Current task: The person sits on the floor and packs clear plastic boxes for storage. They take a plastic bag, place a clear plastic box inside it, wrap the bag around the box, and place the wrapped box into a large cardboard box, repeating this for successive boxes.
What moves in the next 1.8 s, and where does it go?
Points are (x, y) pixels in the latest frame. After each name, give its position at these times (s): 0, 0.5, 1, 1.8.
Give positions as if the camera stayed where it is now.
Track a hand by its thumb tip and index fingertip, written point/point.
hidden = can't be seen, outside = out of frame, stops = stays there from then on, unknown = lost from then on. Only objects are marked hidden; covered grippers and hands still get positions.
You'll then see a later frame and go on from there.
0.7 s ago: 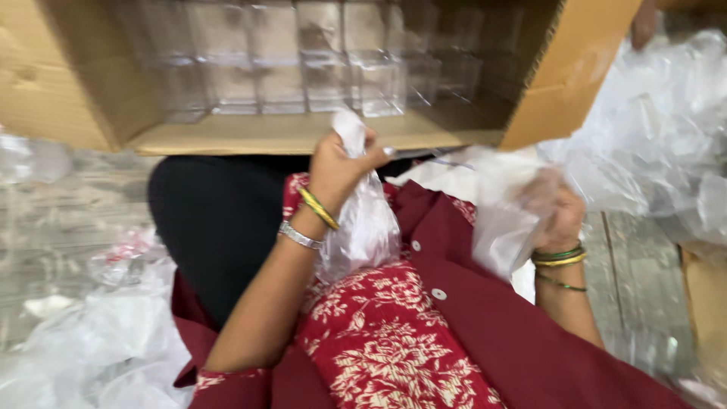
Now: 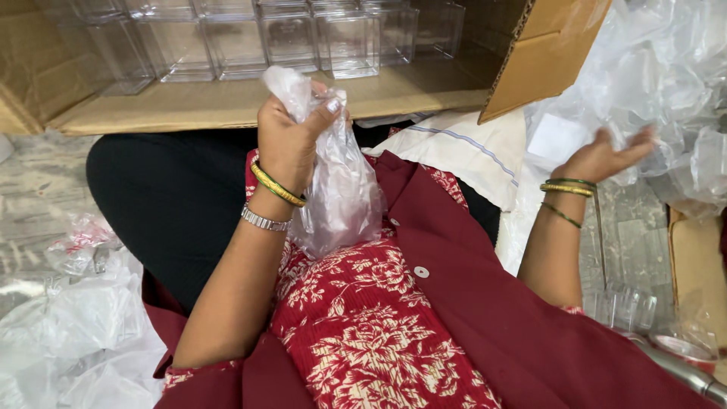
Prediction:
clear plastic bag with box inside: (332, 176) (334, 185) (333, 165) (336, 161)
left hand: (334, 106)/(322, 92) (323, 95)/(319, 90) (318, 88)/(319, 83) (322, 77)/(336, 92)
right hand: (614, 123)/(654, 116) (343, 122)/(355, 117) (359, 90)/(354, 88) (371, 72)/(359, 95)

